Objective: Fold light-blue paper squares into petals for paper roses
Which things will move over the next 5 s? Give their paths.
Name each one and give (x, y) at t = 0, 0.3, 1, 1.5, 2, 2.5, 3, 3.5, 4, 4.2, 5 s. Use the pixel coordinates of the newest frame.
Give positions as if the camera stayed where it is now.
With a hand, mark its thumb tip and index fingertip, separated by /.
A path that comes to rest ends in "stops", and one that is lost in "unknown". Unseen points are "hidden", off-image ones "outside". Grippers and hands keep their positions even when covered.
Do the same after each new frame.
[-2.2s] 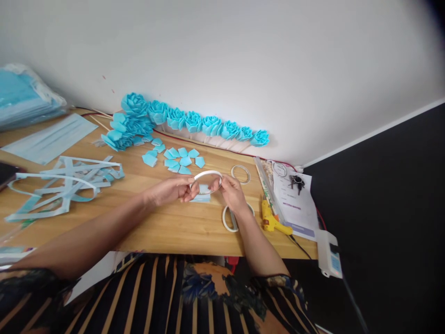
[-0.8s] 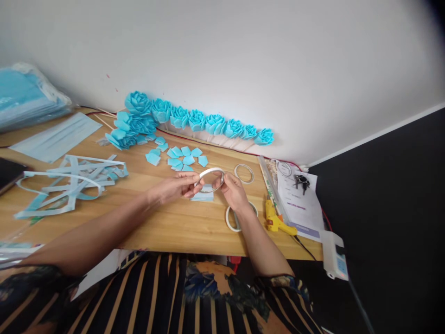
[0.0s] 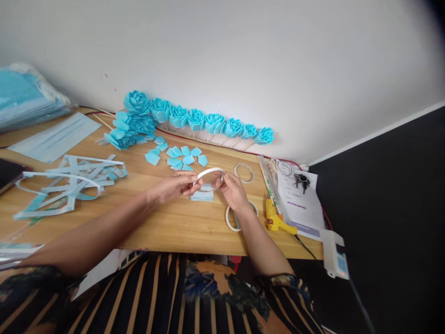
thin white tape roll: (211, 180) (211, 180) (210, 179) (209, 180) (209, 179) (206, 166) (203, 163) (207, 169) (211, 174) stops
white-handled scissors: (234, 215) (234, 215) (234, 215) (234, 215) (234, 215) (235, 205) (245, 207) (222, 210) (214, 201) (212, 197) (217, 196)
left hand: (201, 178)/(201, 185) (200, 176)/(200, 186) (200, 176)/(200, 184) (199, 175)/(200, 187) (194, 170)/(199, 185) (192, 168)/(199, 179) (193, 168)/(199, 178) (198, 178)/(203, 185) (202, 188)/(206, 191) (202, 189)/(206, 190) (204, 181)/(202, 186)
right hand: (225, 174)/(217, 178) (225, 174)/(216, 177) (225, 174)/(218, 181) (225, 174)/(216, 177) (238, 168)/(227, 167) (236, 211)/(238, 199) (245, 217)/(238, 197) (238, 228)/(208, 207) (227, 214)/(199, 200) (223, 208)/(200, 198) (219, 206)/(201, 200)

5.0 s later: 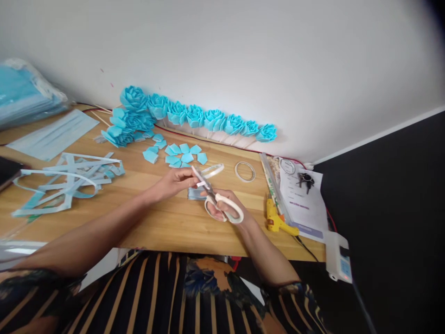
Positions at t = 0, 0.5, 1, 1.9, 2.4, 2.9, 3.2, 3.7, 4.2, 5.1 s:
thin white tape roll: (211, 173) (200, 162) (204, 167) (211, 175) (211, 173) (210, 176) (205, 169) (201, 164) (210, 173) (209, 172)
white-handled scissors: (213, 197) (214, 196) (212, 198) (213, 198) (218, 196) (213, 199) (201, 222) (211, 200) (211, 197) (213, 197)
left hand: (201, 180)/(200, 185) (191, 164)/(191, 179) (195, 174)/(197, 183) (200, 186)/(200, 191) (202, 183)/(200, 190) (201, 181)/(196, 186) (199, 173)/(194, 181) (193, 166)/(196, 178) (201, 178)/(198, 187) (201, 177)/(198, 186)
right hand: (216, 206)/(199, 199) (223, 206)/(203, 200) (220, 208)/(201, 203) (221, 207)/(200, 202) (227, 201)/(206, 200) (221, 207)/(201, 202) (205, 237)/(184, 223) (223, 209)/(200, 202) (221, 207)/(199, 198) (222, 204)/(201, 195)

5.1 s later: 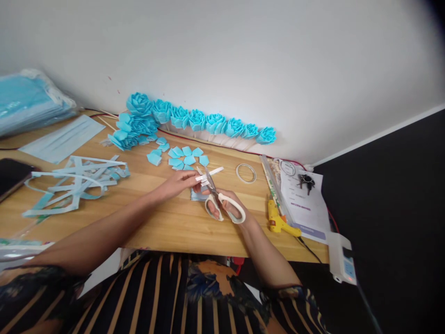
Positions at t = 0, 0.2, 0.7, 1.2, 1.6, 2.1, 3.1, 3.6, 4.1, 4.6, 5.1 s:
thin white tape roll: (211, 173) (211, 173) (211, 172) (209, 170) (209, 172) (202, 166) (204, 166) (207, 169) stops
left hand: (203, 178)/(201, 187) (203, 178)/(201, 187) (203, 178)/(200, 187) (202, 176)/(200, 186) (203, 177)/(197, 187) (197, 166)/(194, 181) (197, 169)/(199, 180) (200, 176)/(197, 189) (202, 179)/(196, 190) (202, 180)/(197, 189) (202, 176)/(198, 186)
right hand: (225, 204)/(204, 196) (225, 203)/(204, 196) (223, 201)/(203, 197) (221, 200)/(203, 196) (212, 206)/(200, 197) (225, 210)/(204, 199) (225, 206)/(204, 203) (229, 202)/(202, 201) (228, 201)/(202, 202) (225, 200)/(205, 203) (225, 199)/(206, 200)

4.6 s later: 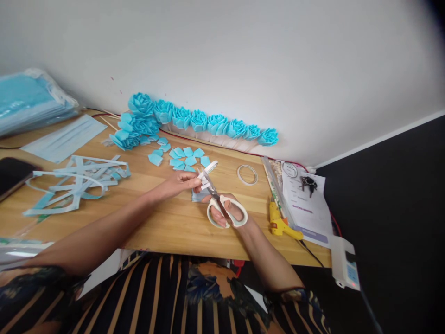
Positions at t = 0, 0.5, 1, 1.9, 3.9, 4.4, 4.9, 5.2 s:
thin white tape roll: (208, 170) (209, 169) (207, 170) (208, 167) (245, 175) stops
white-handled scissors: (218, 199) (219, 198) (216, 198) (243, 187) (232, 216) stops
right hand: (226, 202)/(206, 205) (226, 201)/(206, 202) (221, 203)/(201, 199) (241, 187)/(239, 177) (207, 201)/(205, 198) (207, 192)/(204, 192) (202, 196)/(201, 198) (203, 191)/(202, 193)

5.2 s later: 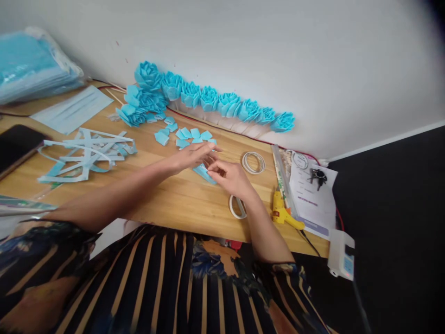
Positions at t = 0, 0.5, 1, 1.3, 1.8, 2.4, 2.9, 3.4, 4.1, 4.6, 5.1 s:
light-blue paper square: (204, 173) (217, 165) (217, 165) (215, 167) (224, 161) (214, 161) (233, 153) (234, 151) (209, 152) (210, 154) (210, 156)
light-blue paper square: hidden hidden (211, 174) (210, 172) (209, 170) (208, 166) (207, 162) (216, 176) stops
left hand: (217, 143)/(222, 151) (211, 163)/(214, 156) (212, 162)/(215, 158) (212, 162)/(214, 158) (203, 162)/(213, 166) (213, 159)/(212, 166) (209, 148)/(212, 157) (215, 171)/(219, 173) (209, 148)/(210, 155) (211, 152)/(213, 158) (213, 158)/(212, 159)
right hand: (209, 173)/(208, 175) (222, 159)/(225, 164) (227, 156)/(224, 157) (222, 160)/(220, 161) (234, 155)/(231, 158) (222, 165)/(216, 163) (245, 152)/(241, 157) (244, 151)/(241, 157) (228, 159)/(226, 147) (220, 162)/(216, 159) (218, 162)/(220, 161)

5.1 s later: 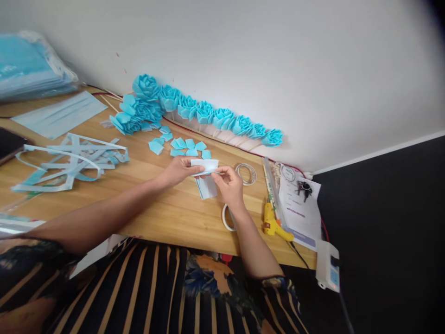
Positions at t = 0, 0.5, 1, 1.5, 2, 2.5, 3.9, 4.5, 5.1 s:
light-blue paper square: (204, 167) (205, 167) (205, 166) (207, 174) (210, 172) (195, 156) (203, 167) (205, 168) (206, 165)
light-blue paper square: hidden hidden hidden (202, 182) (205, 180) (202, 193) stops
left hand: (207, 169)/(206, 170) (209, 169)/(210, 159) (204, 164)/(204, 164) (207, 170)/(201, 175) (206, 164)/(204, 172) (192, 144)/(196, 155) (208, 171)/(207, 163) (208, 171)/(211, 164) (203, 171)/(208, 152)
right hand: (212, 173)/(214, 173) (213, 173)/(218, 161) (215, 172)/(217, 161) (214, 172)/(215, 175) (222, 168)/(218, 171) (214, 174)/(210, 170) (213, 174)/(211, 170) (214, 172)/(216, 168) (210, 175)/(217, 155)

